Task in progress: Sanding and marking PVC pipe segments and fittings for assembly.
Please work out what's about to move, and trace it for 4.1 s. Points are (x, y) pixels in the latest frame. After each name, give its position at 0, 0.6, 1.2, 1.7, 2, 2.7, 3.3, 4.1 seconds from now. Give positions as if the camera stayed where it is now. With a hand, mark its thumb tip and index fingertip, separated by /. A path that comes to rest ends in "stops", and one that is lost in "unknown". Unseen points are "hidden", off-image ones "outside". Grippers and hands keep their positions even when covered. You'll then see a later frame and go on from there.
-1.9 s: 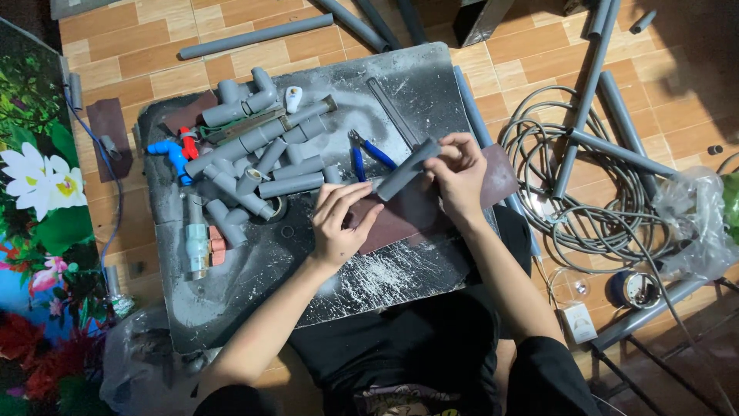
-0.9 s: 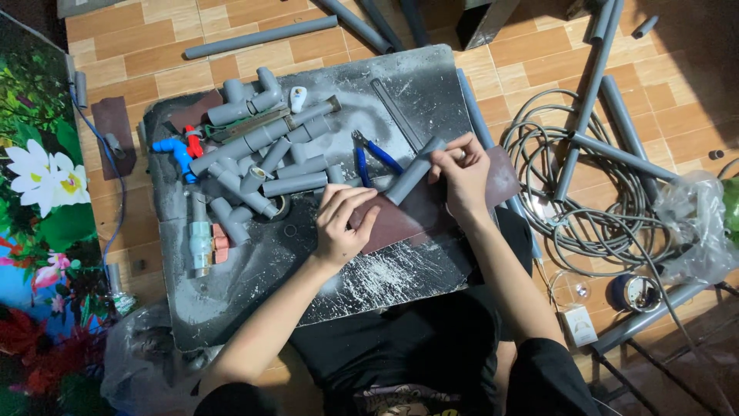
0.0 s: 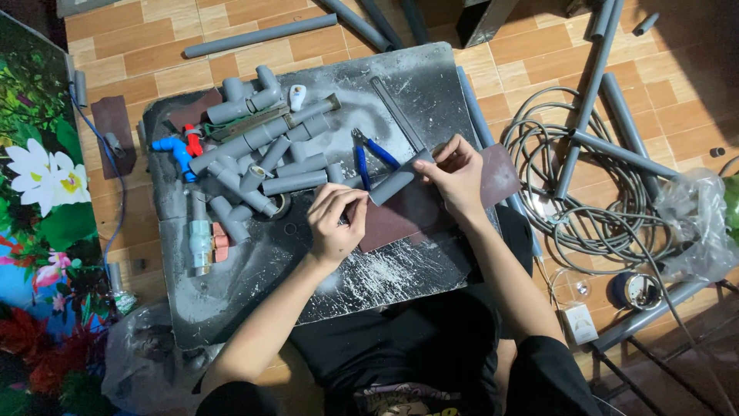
short gray PVC pipe segment: (400, 178) (413, 160) (426, 158) (426, 160) (416, 171) (407, 174) (405, 177) (401, 180)
left hand: (364, 195)/(362, 192) (369, 195)/(364, 195) (376, 198)/(373, 192) (372, 196)/(374, 189) (388, 208)/(380, 198) (384, 206)/(377, 200) (376, 200)/(376, 195) (383, 212)/(380, 209)
right hand: (419, 161)/(442, 161) (435, 149)/(456, 148) (443, 142)/(459, 130) (444, 142)/(459, 127) (430, 149)/(443, 139) (422, 154)/(433, 148) (419, 157)/(431, 153) (402, 180)/(402, 140)

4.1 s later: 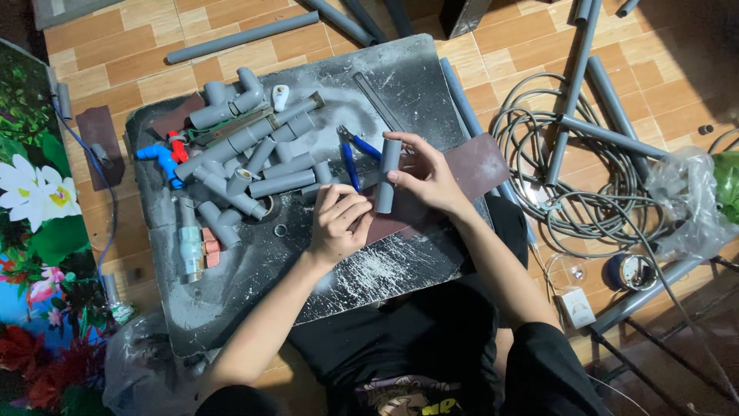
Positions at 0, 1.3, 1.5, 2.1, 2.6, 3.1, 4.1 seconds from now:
short gray PVC pipe segment: (388, 176) (416, 181) (417, 171) (410, 193) (389, 183) (401, 208) (416, 210)
left hand: (372, 209)/(369, 206) (396, 230)/(386, 192) (394, 228)/(384, 191) (397, 226)/(382, 184) (396, 225)/(383, 196) (395, 227)/(383, 190) (393, 229)/(379, 190)
right hand: (389, 176)/(387, 135) (391, 181)/(395, 188) (391, 170)/(399, 183) (386, 193)/(391, 193) (373, 190)/(376, 194) (382, 209)/(386, 213) (394, 211)/(397, 216)

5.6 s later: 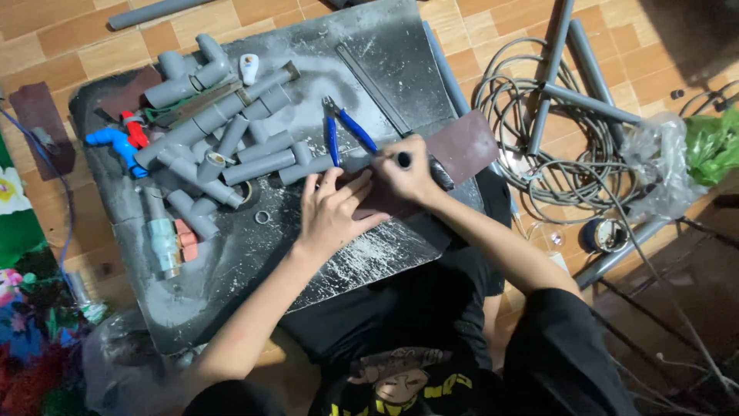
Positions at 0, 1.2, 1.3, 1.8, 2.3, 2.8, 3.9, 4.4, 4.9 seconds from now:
short gray PVC pipe segment: (403, 161) (423, 200) (420, 175) (405, 196) (420, 181) (408, 195) (415, 83) (410, 89) (406, 85)
left hand: (388, 219)/(368, 185) (389, 223)/(368, 186) (390, 223)/(373, 186) (390, 225)/(374, 185) (389, 223)/(375, 184) (388, 225)/(373, 191) (375, 139)/(375, 87) (380, 112)/(378, 74) (373, 105)/(369, 67)
right hand: (380, 158)/(384, 164) (401, 200)/(401, 207) (402, 170)/(407, 172) (383, 193)/(389, 195) (398, 180)/(404, 187) (388, 193)/(393, 197) (439, 57)/(418, 51) (429, 87)/(425, 69) (417, 98)/(426, 59)

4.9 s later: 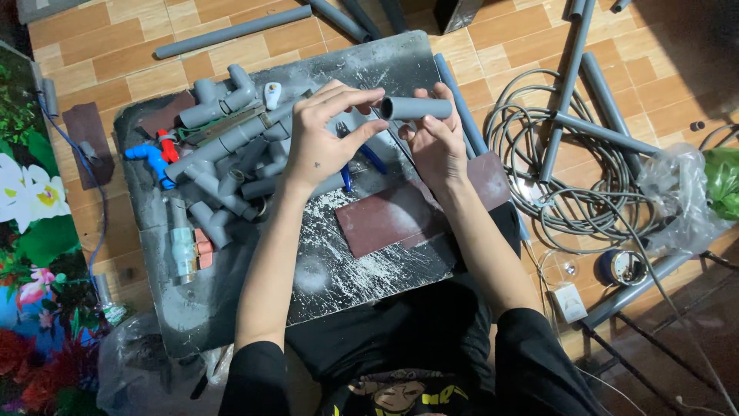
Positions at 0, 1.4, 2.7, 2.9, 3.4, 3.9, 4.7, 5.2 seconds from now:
short gray PVC pipe segment: (417, 109) (393, 124) (394, 133) (392, 130) (391, 134) (388, 132) (401, 124) (401, 124)
left hand: (385, 126)/(381, 92) (370, 115)/(364, 88) (371, 131)/(373, 88) (371, 133)/(372, 89) (371, 137)/(369, 92) (364, 140)/(361, 90) (330, 106)/(324, 105) (323, 102)/(330, 109)
right hand: (428, 121)/(438, 86) (386, 132)/(387, 106) (386, 146)/(387, 112) (388, 142)/(387, 110) (386, 146)/(387, 108) (394, 140)/(385, 119) (404, 136)/(400, 115) (397, 136)/(409, 110)

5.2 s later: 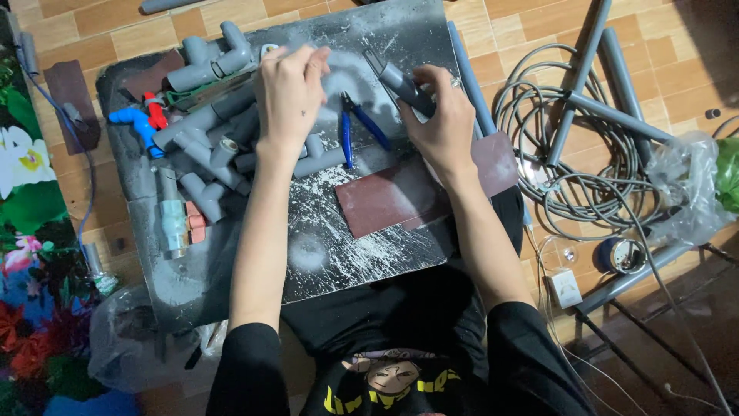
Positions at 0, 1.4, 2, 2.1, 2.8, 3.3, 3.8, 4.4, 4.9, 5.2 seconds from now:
short gray PVC pipe segment: (408, 90) (435, 159) (431, 173) (420, 177) (417, 178) (431, 188) (419, 182) (415, 176) (435, 167) (436, 171)
left hand: (323, 62)/(332, 71) (384, 203)/(385, 195) (382, 197)/(384, 193) (382, 195)/(382, 195) (382, 191)/(382, 186) (386, 191)/(386, 186) (388, 194)/(386, 185) (388, 193)/(387, 185) (384, 197)/(379, 191) (383, 194)/(377, 193)
right hand: (402, 104)/(417, 74) (412, 149)/(423, 170) (407, 172)/(420, 182) (403, 167)/(412, 180) (401, 169)/(410, 178) (409, 183)/(419, 192) (401, 172)/(411, 180) (396, 170)/(407, 175) (409, 172)/(420, 181) (412, 175)/(421, 182)

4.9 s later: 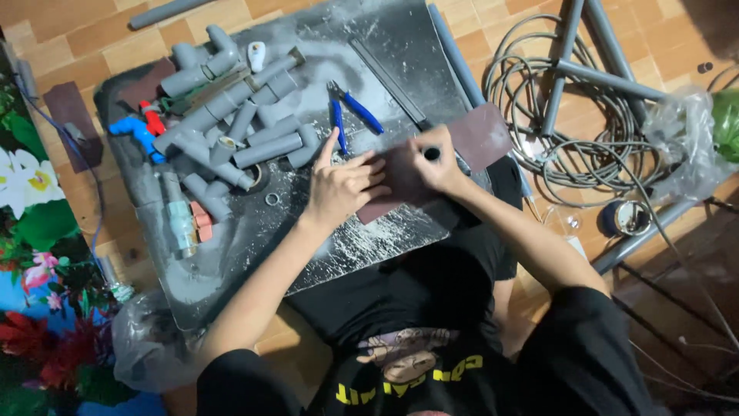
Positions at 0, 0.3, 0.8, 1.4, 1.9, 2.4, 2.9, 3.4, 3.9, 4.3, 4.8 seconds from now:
short gray PVC pipe segment: (431, 154) (433, 157) (418, 176) (467, 156) (407, 147) (358, 123) (365, 131) (369, 99) (366, 98) (360, 109) (355, 121)
left hand: (384, 189)/(378, 183) (383, 185)/(377, 185) (382, 183)/(380, 182) (383, 193)/(380, 185) (372, 176)/(358, 151) (335, 148)/(326, 143) (340, 149)/(331, 142) (305, 133)/(305, 145) (306, 130)/(302, 128) (318, 133)/(312, 121) (339, 148)/(331, 130)
right hand: (406, 161)/(418, 169) (409, 163)/(419, 170) (398, 170)/(413, 177) (442, 152)/(447, 164) (427, 133)/(418, 135) (369, 130)/(359, 110) (366, 126)/(356, 92) (370, 109)/(373, 83) (367, 112)/(370, 82) (362, 122)/(363, 93) (359, 136)/(358, 107)

